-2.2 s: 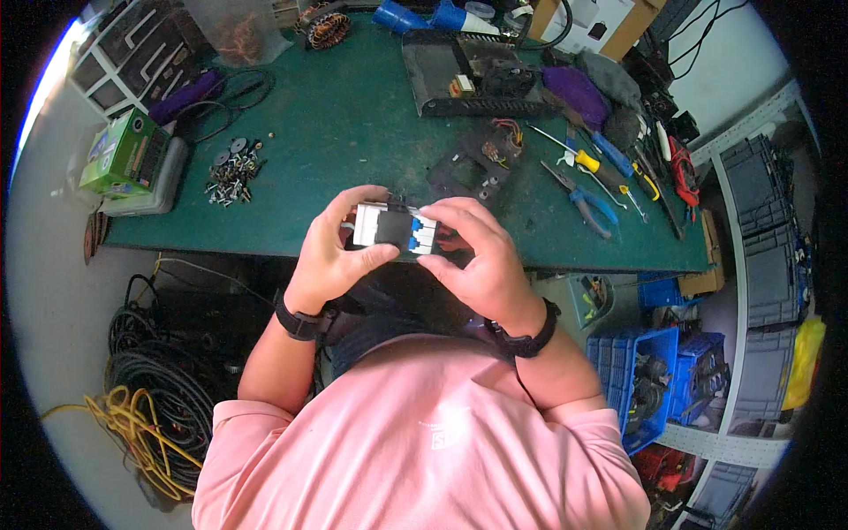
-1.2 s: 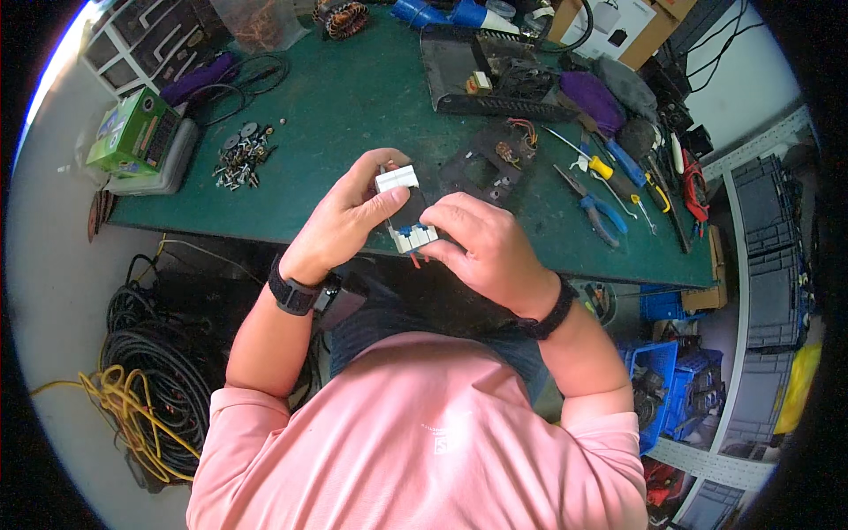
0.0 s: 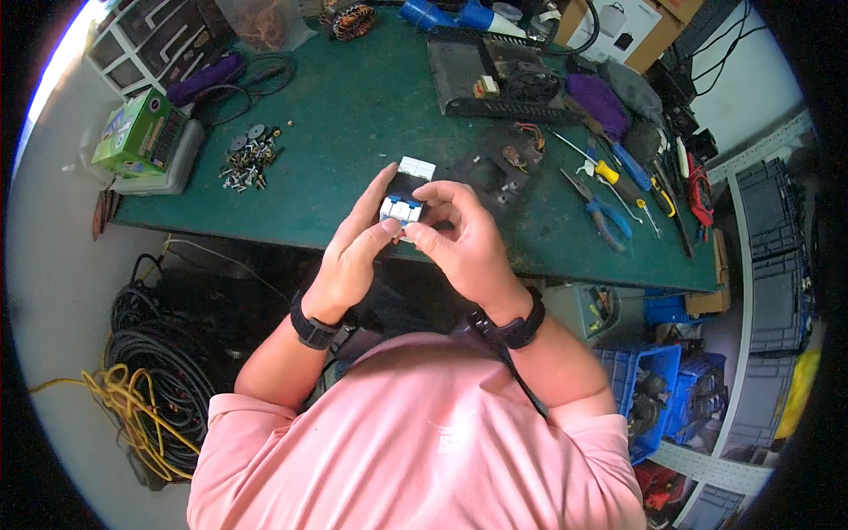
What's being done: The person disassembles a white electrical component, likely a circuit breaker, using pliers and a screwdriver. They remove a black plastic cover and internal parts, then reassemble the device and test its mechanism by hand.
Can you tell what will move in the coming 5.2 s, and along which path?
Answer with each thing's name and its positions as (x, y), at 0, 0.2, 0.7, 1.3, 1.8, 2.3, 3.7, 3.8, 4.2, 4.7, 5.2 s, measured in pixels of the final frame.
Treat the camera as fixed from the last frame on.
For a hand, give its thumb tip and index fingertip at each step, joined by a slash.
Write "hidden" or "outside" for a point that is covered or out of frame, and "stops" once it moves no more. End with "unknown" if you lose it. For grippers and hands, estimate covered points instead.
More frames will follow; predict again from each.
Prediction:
white circuit breaker with black bracket: (407, 193) (409, 193) (409, 195) (405, 197) (408, 198) (406, 197) (380, 222) (381, 222) (392, 222) (409, 215) (397, 212)
left hand: (390, 224)/(391, 169) (391, 226)/(392, 172) (389, 223)/(397, 175) (381, 231)/(393, 197) (384, 232)/(396, 205) (379, 233)/(393, 196) (366, 209)/(356, 196) (368, 207)/(359, 196) (382, 206)/(373, 196) (398, 195)/(386, 184) (390, 188)/(370, 196)
right hand: (408, 229)/(416, 197) (407, 229)/(417, 197) (403, 234)/(415, 200) (408, 239)/(413, 202) (410, 239)/(413, 209) (410, 240)/(415, 205) (392, 237)/(396, 205) (385, 238)/(387, 201) (380, 235)/(392, 196) (392, 228)/(413, 186) (385, 221)/(406, 190)

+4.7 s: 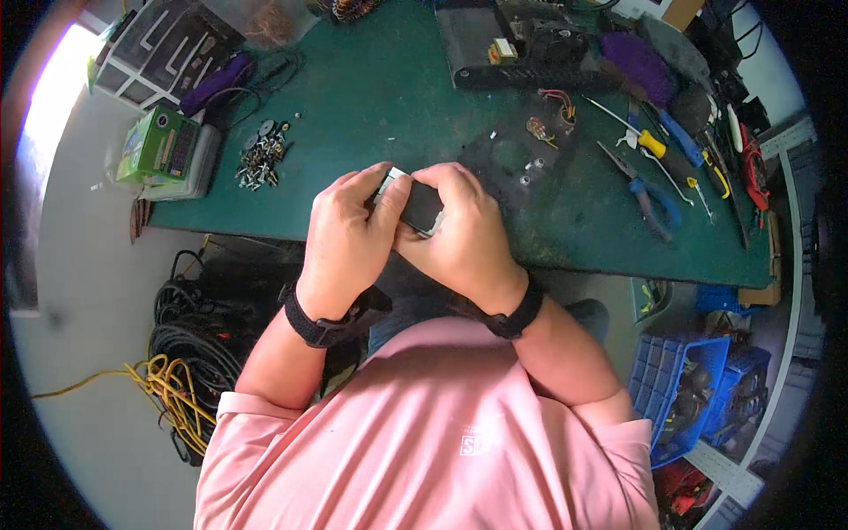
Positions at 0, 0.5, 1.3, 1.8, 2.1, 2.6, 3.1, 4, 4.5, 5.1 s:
white circuit breaker with black bracket: (417, 205) (404, 203) (411, 198) (410, 200) (412, 200) (410, 199) (421, 206) (445, 205) (440, 207) (438, 207)
left hand: (402, 185)/(392, 172) (393, 178)/(378, 186) (403, 179)/(382, 192) (400, 179)/(388, 187) (395, 186)/(387, 188) (391, 201)/(384, 191) (379, 238)/(382, 173) (424, 235)/(418, 180) (420, 236)/(412, 180) (424, 238)/(410, 183)
right hand: (401, 220)/(419, 173) (391, 213)/(411, 178) (395, 211)/(423, 176) (393, 209)/(424, 178) (392, 209)/(425, 176) (392, 211)/(423, 174) (434, 230)/(439, 179) (454, 231)/(455, 185) (449, 233)/(451, 186) (441, 237)/(444, 187)

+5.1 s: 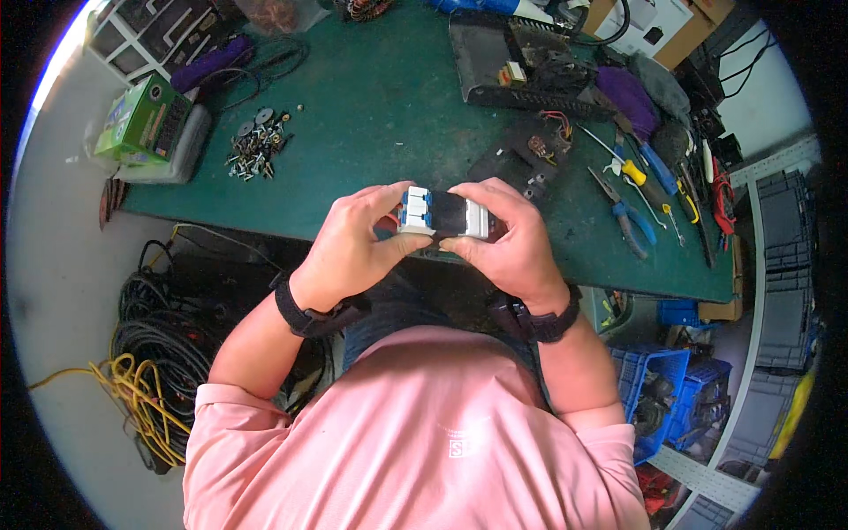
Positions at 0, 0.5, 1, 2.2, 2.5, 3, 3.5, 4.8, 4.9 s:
blue-handled needle-nose pliers: (619, 208) (619, 208) (619, 208) (619, 208) (619, 208) (619, 208) (619, 208) (631, 286) (623, 292)
left hand: (427, 245)/(416, 190) (417, 242)/(408, 186) (413, 260)/(429, 186) (413, 240)/(401, 169) (429, 248)/(424, 172) (445, 258)/(427, 153) (454, 255)/(415, 156) (428, 237)/(443, 162) (429, 237)/(443, 165)
right hand: (445, 245)/(453, 197) (439, 240)/(448, 195) (426, 230)/(438, 188) (434, 239)/(459, 188) (437, 240)/(467, 201) (452, 262)/(483, 200) (649, 189)/(651, 173) (633, 295)/(617, 289) (621, 309)/(606, 301)

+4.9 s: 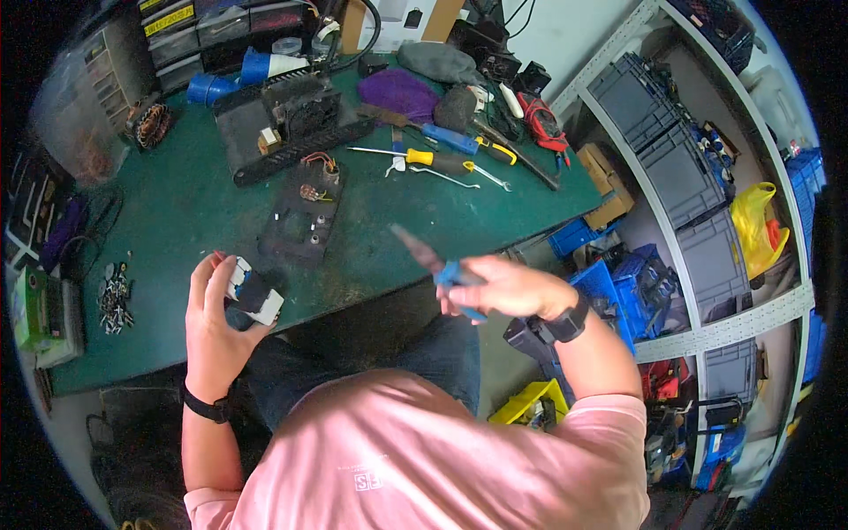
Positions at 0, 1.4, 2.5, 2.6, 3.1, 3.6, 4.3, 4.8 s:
blue-handled needle-nose pliers: (445, 272) (331, 286) (264, 297) (265, 297) (316, 302) (306, 294) (326, 308) (328, 307)
left hand: (259, 316)/(231, 255) (272, 316)/(243, 244) (276, 317)/(238, 246) (276, 317)/(232, 247) (279, 317)/(225, 248) (279, 314)/(223, 246) (269, 317)/(218, 245) (253, 313)/(228, 243)
right hand: (451, 287)/(440, 287) (359, 294)/(371, 277) (304, 278)/(309, 272) (312, 290)/(319, 285) (346, 310)/(356, 306) (353, 306)/(360, 297) (342, 322)/(359, 314) (346, 321)/(363, 316)

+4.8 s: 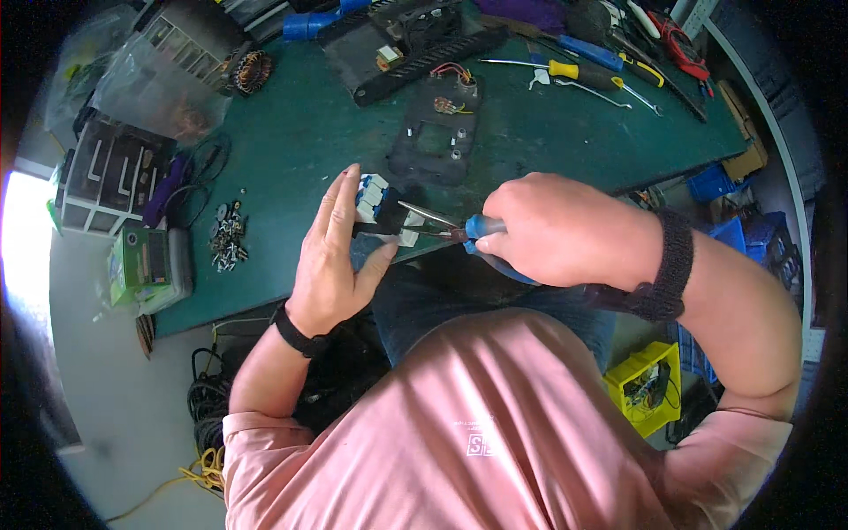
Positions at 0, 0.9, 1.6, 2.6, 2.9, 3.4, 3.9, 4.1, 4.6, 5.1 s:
blue-handled needle-nose pliers: (470, 232) (460, 234) (461, 234) (443, 244) (456, 210) (406, 201) (439, 218) (452, 220) (464, 230) (465, 225)
left hand: (383, 240)/(351, 163) (361, 221)/(346, 178) (360, 226)/(346, 181) (357, 201)/(339, 177) (361, 201)/(343, 179) (373, 199)/(352, 177) (373, 202)/(353, 178) (370, 203)/(350, 180) (356, 207)/(344, 179) (359, 255)/(343, 178)
right hand: (491, 249)/(509, 245) (482, 253)/(501, 240) (478, 251)/(501, 240) (476, 254)/(492, 247) (484, 223)/(497, 210) (489, 205)/(500, 200) (470, 237)/(486, 237) (473, 237)/(495, 234) (478, 240)/(497, 238) (482, 233)/(501, 232)

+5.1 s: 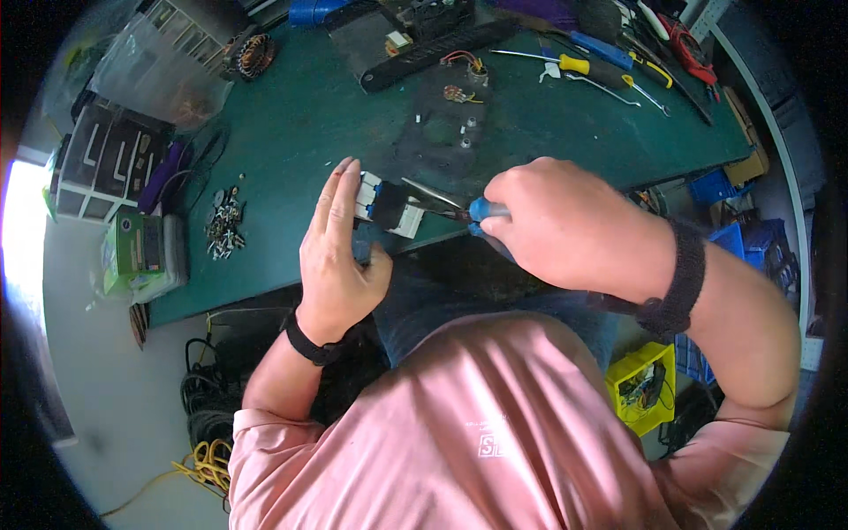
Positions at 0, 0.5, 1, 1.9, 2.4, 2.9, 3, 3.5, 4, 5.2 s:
white circuit breaker with black bracket: (388, 207) (389, 207) (387, 201) (384, 201) (386, 202) (332, 193) (302, 187) (289, 178) (309, 184) (290, 169)
blue-handled needle-nose pliers: (474, 215) (476, 214) (474, 203) (467, 188) (463, 184) (446, 147) (455, 120) (422, 156) (413, 166) (363, 268)
left hand: (361, 244)/(348, 162) (354, 241)/(363, 166) (341, 229)/(373, 173) (347, 238)/(371, 185) (350, 241)/(378, 191) (338, 231)/(307, 166) (329, 222)/(277, 161) (253, 208)/(293, 161) (272, 211)/(313, 169) (251, 209)/(292, 157)
right hand: (492, 223)/(511, 223) (499, 220)/(516, 220) (495, 212)/(512, 207) (487, 196)/(499, 186) (481, 193)/(495, 183) (469, 157)/(479, 147) (478, 132)/(484, 122) (432, 174)/(415, 180) (400, 201)/(399, 201) (353, 305)/(370, 267)

